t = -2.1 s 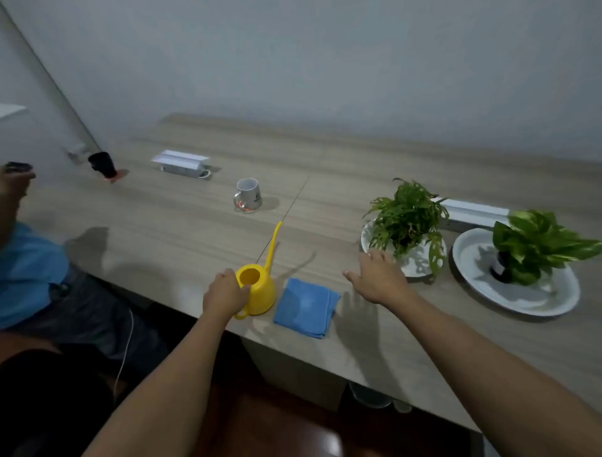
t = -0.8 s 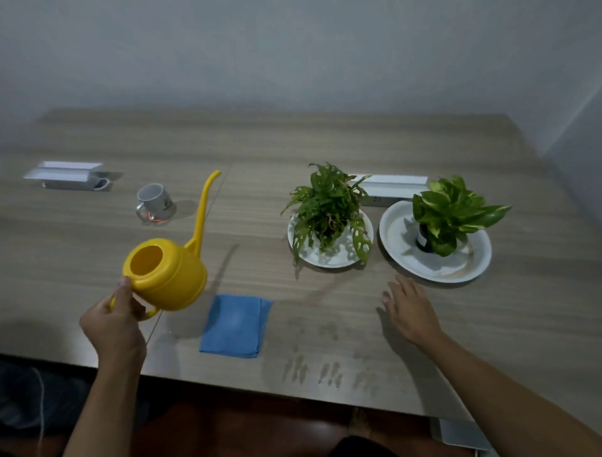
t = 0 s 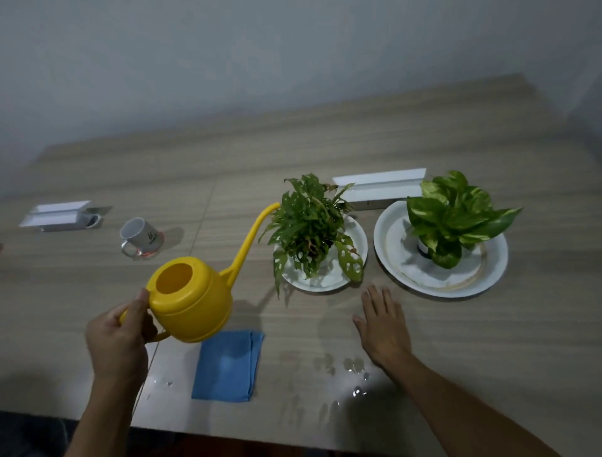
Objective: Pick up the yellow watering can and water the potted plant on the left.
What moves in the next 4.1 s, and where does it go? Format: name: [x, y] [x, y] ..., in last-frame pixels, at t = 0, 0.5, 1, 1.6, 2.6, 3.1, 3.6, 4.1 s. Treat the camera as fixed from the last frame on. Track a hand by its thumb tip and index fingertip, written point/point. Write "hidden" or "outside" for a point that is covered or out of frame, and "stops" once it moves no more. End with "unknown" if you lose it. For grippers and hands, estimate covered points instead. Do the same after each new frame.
yellow watering can: [190, 300] [186, 273] [189, 260] [185, 247] [192, 247] [180, 254] [189, 251] [187, 244]
left hand: [143, 294]/[154, 318] [144, 257]/[147, 285] [154, 237]/[157, 264] [150, 219]/[148, 250] [155, 216]/[158, 244] [146, 220]/[145, 244] [156, 219]/[158, 248] [154, 208]/[154, 237]

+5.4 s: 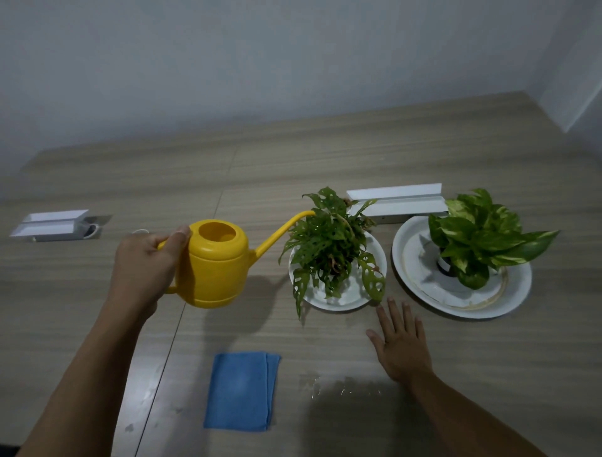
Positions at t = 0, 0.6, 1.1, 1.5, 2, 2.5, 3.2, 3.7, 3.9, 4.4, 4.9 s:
yellow watering can: [214, 264] [216, 275] [220, 261] [207, 270] [223, 264] [214, 256] [217, 261] [216, 249] [212, 249] [207, 247] [208, 243]
left hand: [186, 221]/[179, 261] [189, 234]/[186, 271] [193, 218]/[180, 260] [182, 227]/[169, 269] [201, 221]/[182, 260] [196, 212]/[176, 250] [198, 216]/[174, 255] [199, 197]/[184, 237] [195, 197]/[187, 235] [188, 188]/[185, 222] [197, 186]/[178, 220]

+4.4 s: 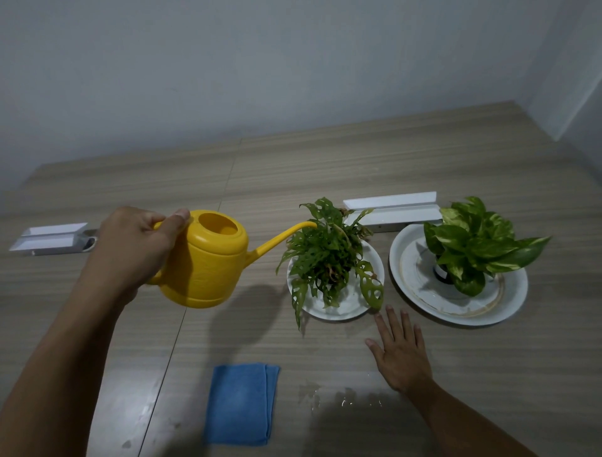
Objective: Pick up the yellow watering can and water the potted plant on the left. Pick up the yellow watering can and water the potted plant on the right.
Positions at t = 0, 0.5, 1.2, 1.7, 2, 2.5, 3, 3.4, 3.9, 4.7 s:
yellow watering can: [205, 259] [206, 255] [209, 254] [204, 267] [209, 284] [284, 272] [390, 265] [408, 258] [421, 252] [431, 248]
left hand: [186, 202]/[184, 235] [194, 200]/[176, 233] [195, 196]/[191, 225] [184, 214]/[172, 252] [174, 247]/[171, 277] [249, 234]/[243, 268] [381, 215]/[342, 254] [411, 205]/[367, 235] [418, 194]/[405, 227] [433, 184]/[416, 220]
right hand: [372, 338]/[381, 310] [371, 337]/[381, 312] [371, 336]/[380, 314] [374, 338]/[383, 309] [385, 345]/[394, 320] [489, 378]/[496, 358] [525, 355]/[524, 332] [522, 360]/[521, 335] stops

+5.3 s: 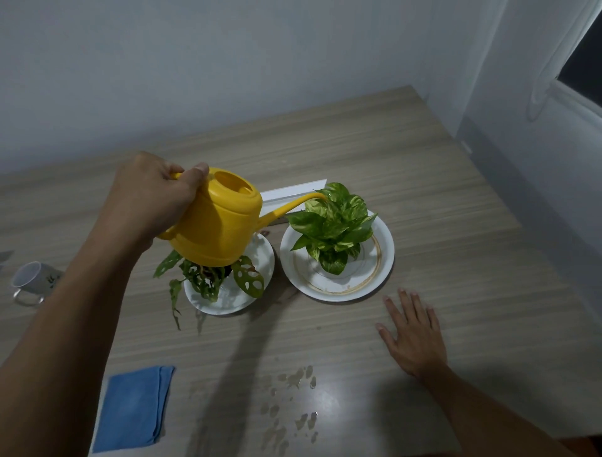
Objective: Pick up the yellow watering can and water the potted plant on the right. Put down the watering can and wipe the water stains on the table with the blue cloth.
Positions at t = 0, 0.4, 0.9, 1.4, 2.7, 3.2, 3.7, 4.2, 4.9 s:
yellow watering can: [216, 218] [210, 219] [208, 217] [218, 214] [218, 189] [230, 179] [231, 192] [129, 282] [20, 421]
left hand: [205, 156]/[192, 177] [200, 157]/[187, 175] [201, 153]/[185, 171] [215, 148]/[200, 169] [230, 119]/[204, 136] [254, 105]/[223, 127] [234, 127]/[209, 164] [59, 289]/[65, 309] outside
right hand: [381, 326]/[390, 299] [382, 325]/[390, 299] [382, 326]/[390, 299] [382, 325]/[390, 299] [381, 325]/[390, 299] [381, 325]/[389, 299] [382, 326]/[390, 301] [382, 326]/[392, 310] [227, 376]/[241, 353]

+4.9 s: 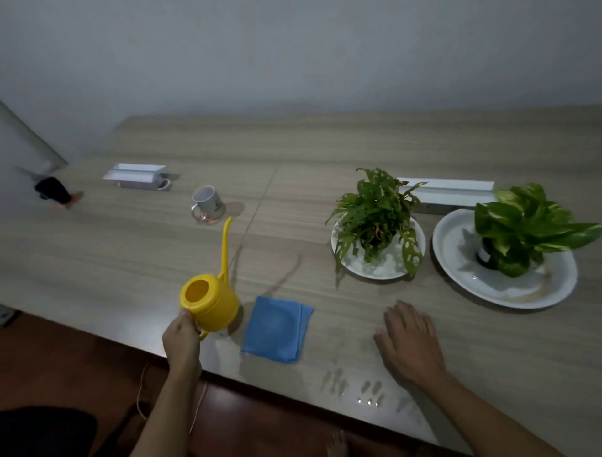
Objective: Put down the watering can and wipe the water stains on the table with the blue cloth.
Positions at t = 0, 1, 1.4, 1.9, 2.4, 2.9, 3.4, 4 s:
folded blue cloth: [277, 329] [275, 327] [293, 317] [299, 317] [328, 327] [336, 328] [356, 356] [396, 370]
left hand: [183, 310]/[198, 328] [289, 329]/[290, 306] [308, 319]/[306, 295] [314, 319]/[311, 296] [344, 331]/[343, 305] [354, 333]/[352, 307] [377, 362]/[373, 333] [421, 377]/[412, 346]
right hand: [381, 333]/[389, 319] [345, 308]/[353, 289] [350, 311]/[356, 291] [355, 309]/[360, 291] [398, 315]/[402, 295] [398, 315]/[403, 295] [400, 316]/[404, 296] [468, 339]/[468, 318]

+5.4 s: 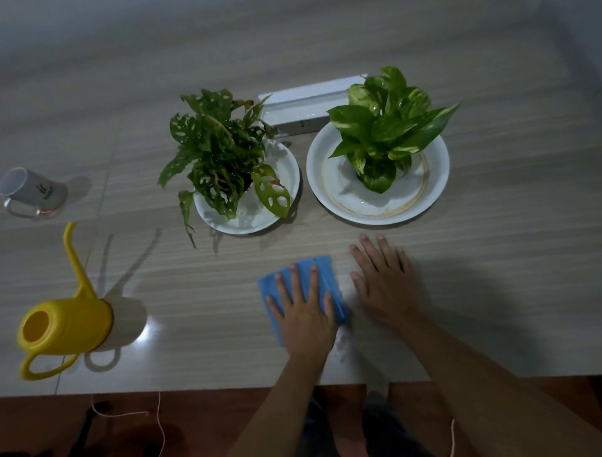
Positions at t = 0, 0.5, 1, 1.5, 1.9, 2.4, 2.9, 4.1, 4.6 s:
folded blue cloth: [302, 300] [297, 331] [295, 339] [300, 336] [284, 308] [306, 291] [315, 275] [322, 258] [350, 276]
left hand: [324, 293]/[307, 268] [319, 327]/[304, 297] [317, 335]/[303, 306] [323, 334]/[308, 303] [306, 305]/[291, 279] [328, 289]/[312, 262] [337, 274]/[322, 250] [344, 247]/[325, 228] [373, 272]/[355, 246]
right hand: [356, 275]/[357, 247] [357, 275]/[357, 247] [384, 276]/[383, 251] [384, 278]/[383, 251] [410, 263]/[411, 239] [415, 262]/[414, 237] [416, 260]/[413, 235] [414, 260]/[411, 234] [459, 243]/[456, 222]

